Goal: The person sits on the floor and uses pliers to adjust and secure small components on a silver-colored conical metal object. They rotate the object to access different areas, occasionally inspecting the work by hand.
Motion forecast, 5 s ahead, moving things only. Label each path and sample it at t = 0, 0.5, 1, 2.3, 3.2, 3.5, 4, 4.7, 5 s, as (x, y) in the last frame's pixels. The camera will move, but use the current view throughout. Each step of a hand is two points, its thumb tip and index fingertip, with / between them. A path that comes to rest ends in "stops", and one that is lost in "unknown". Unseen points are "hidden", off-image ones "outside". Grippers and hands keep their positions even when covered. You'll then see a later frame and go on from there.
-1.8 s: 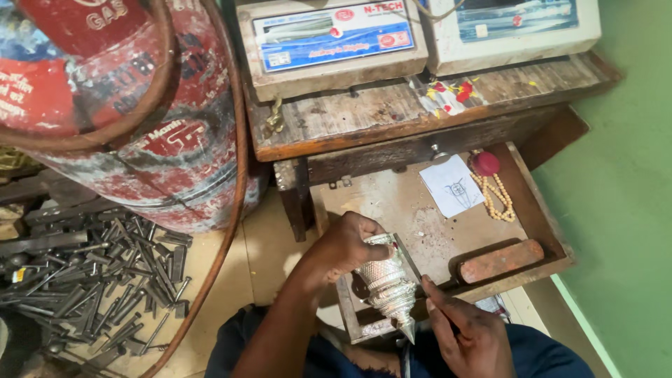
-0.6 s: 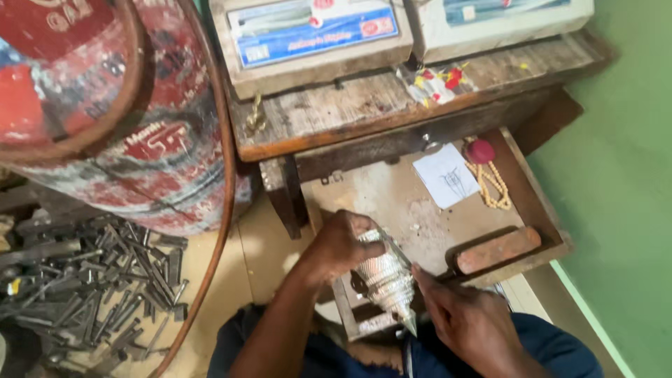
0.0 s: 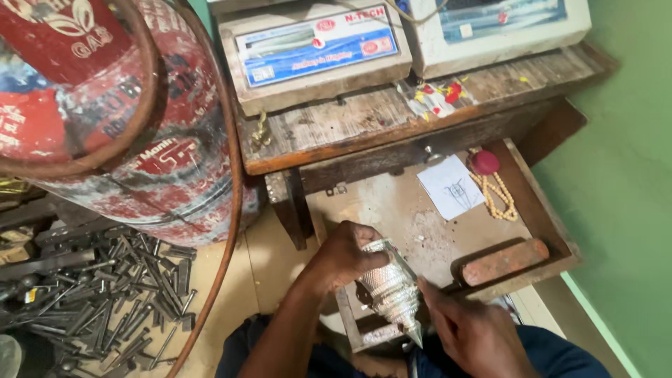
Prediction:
ornate silver conical crown: (391, 289) (387, 293) (385, 304) (391, 289) (407, 275) (435, 301) (427, 315) (413, 314) (434, 280)
slim flat metal file: (406, 267) (407, 269) (399, 277) (426, 249) (500, 264) (494, 316) hidden hidden hidden
left hand: (389, 260)/(382, 243) (386, 264)/(373, 246) (378, 277)/(374, 263) (390, 258)/(383, 241) (399, 254)/(398, 253) (423, 272)/(416, 271) (423, 292)/(399, 264) (405, 283)/(395, 268) (392, 256)/(390, 256)
right hand: (434, 305)/(424, 281) (438, 314)/(428, 286) (430, 321)/(415, 291) (464, 300)/(454, 269) (522, 307)/(520, 286) (485, 309)/(488, 300) (344, 262)/(336, 268) (289, 244)/(278, 267) (515, 307)/(505, 268)

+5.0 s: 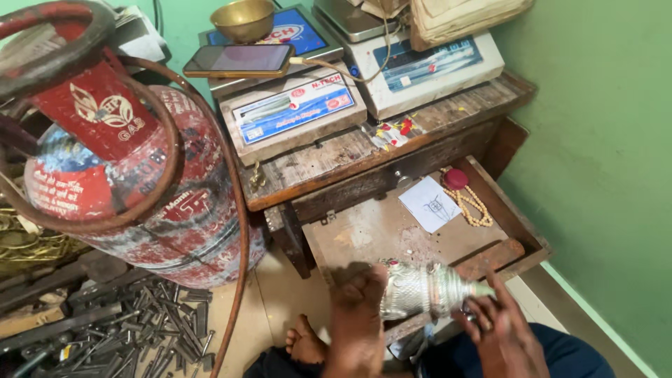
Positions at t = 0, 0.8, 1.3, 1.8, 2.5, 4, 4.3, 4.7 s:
ornate silver conical crown: (425, 291) (432, 300) (432, 293) (428, 282) (424, 274) (427, 292) (423, 298) (404, 274)
left hand: (383, 273)/(383, 274) (391, 291)/(405, 297) (402, 308)/(395, 305) (406, 313)/(410, 293) (403, 317)/(403, 296) (386, 282)/(398, 279) (381, 282)/(390, 277) (363, 268)/(374, 267)
right hand: (500, 306)/(490, 273) (482, 285)/(471, 263) (487, 278)/(476, 251) (484, 271)/(476, 241) (485, 254)/(476, 219) outside outside outside

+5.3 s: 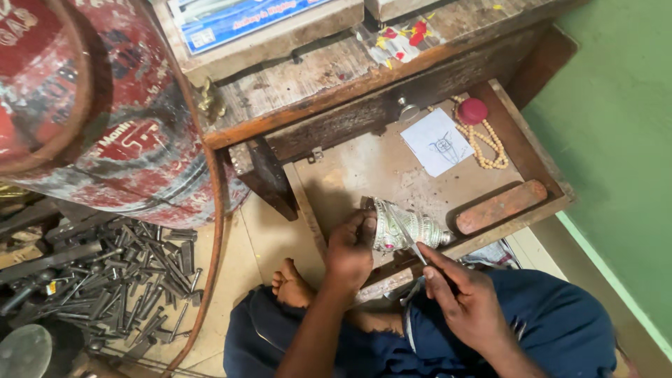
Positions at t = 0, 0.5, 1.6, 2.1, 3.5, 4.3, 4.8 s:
ornate silver conical crown: (406, 228) (406, 219) (406, 235) (406, 236) (409, 246) stops
slim flat metal file: (407, 237) (443, 228) (396, 244) (394, 252) (384, 254) (405, 255) (396, 262)
left hand: (375, 219)/(379, 216) (369, 204)/(377, 213) (383, 236)/(386, 217) (378, 235)/(386, 223) (376, 246)/(367, 234) (381, 245)/(385, 231) (383, 242)/(391, 233)
right hand: (428, 276)/(423, 245) (462, 272)/(455, 242) (426, 281)/(414, 258) (422, 284)/(412, 259) (429, 299)/(414, 274) (441, 298)/(428, 268) (421, 295)/(412, 269)

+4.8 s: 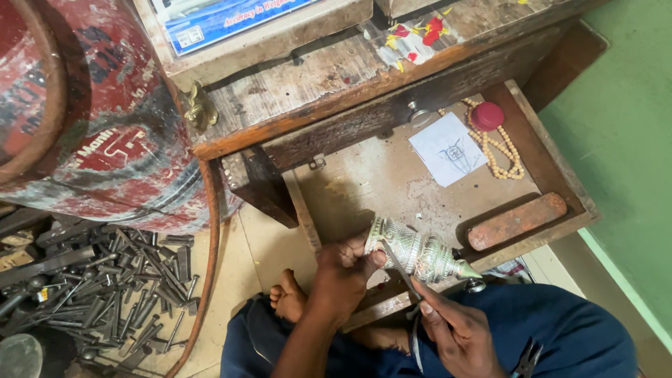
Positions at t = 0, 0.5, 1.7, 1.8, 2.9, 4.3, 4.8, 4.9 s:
ornate silver conical crown: (416, 253) (414, 254) (404, 254) (407, 254) (414, 255) (396, 213) (406, 218) (402, 219)
slim flat metal file: (401, 272) (396, 268) (411, 244) (416, 239) (401, 278) (509, 232) (444, 177) (432, 176)
left hand: (387, 253)/(396, 242) (385, 256)/(387, 241) (383, 255)/(385, 250) (383, 255)/(388, 248) (385, 258)/(390, 245) (371, 237)/(370, 222) (413, 278)/(399, 255) (374, 276)/(350, 249)
right hand: (427, 309)/(418, 281) (420, 307)/(410, 280) (452, 290)/(430, 265) (460, 289)/(439, 267) (425, 307)/(421, 289) (469, 271)/(489, 256) (407, 213)/(429, 195) (398, 221)/(421, 198)

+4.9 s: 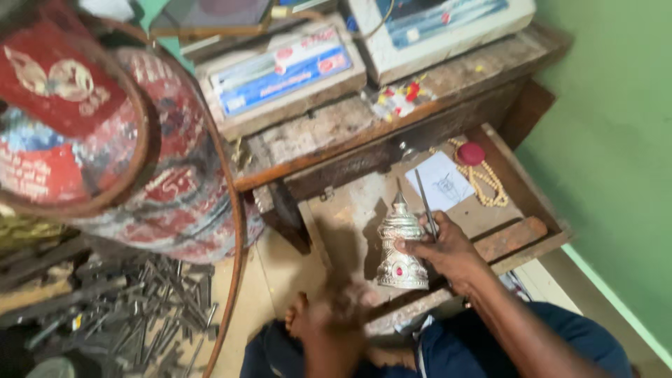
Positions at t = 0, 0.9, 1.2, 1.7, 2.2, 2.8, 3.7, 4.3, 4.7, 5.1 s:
ornate silver conical crown: (402, 245) (391, 275) stops
slim flat metal file: (426, 206) (441, 225) (437, 313) (412, 322) (393, 322) (397, 327) (417, 326) (410, 323) (419, 321) (390, 313)
left hand: (379, 296)/(357, 272) (402, 319)/(387, 237) (403, 319)/(387, 242) (403, 321)/(388, 244) stops
right hand: (398, 246)/(418, 226) (435, 265)/(433, 236) (469, 349)/(456, 316) (458, 350)/(441, 327) (445, 354)/(420, 328) (454, 351)/(423, 324) (454, 351)/(438, 330) (463, 358)/(442, 337) (456, 354)/(439, 332) (445, 344)/(419, 319)

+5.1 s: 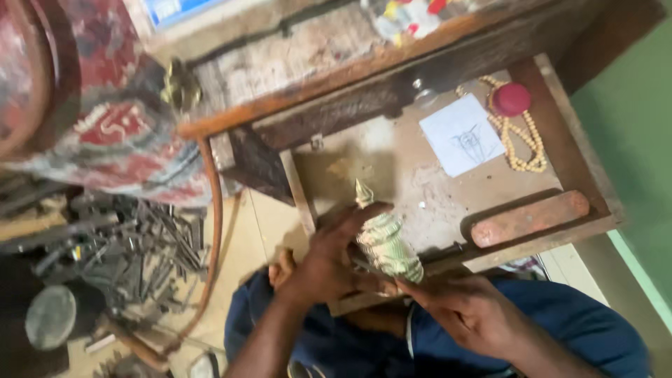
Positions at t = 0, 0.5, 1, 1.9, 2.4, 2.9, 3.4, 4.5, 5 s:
slim flat metal file: (384, 274) (444, 273) (405, 280) (408, 284) (402, 278) (387, 274) (492, 330) (470, 343) (466, 345)
left hand: (392, 294)/(388, 206) (393, 289)/(388, 201) (392, 291)/(389, 203) (393, 294)/(388, 205) (391, 293)/(385, 207) (393, 295)/(388, 204) (395, 292)/(390, 202) (396, 287)/(397, 184) (394, 282)/(395, 180)
right hand: (441, 312)/(415, 285) (471, 301)/(455, 268) (444, 310)/(431, 289) (451, 309)/(434, 291) (439, 308)/(426, 290) (441, 302)/(428, 292) (524, 354)/(507, 335) outside/(476, 357) outside/(476, 354)

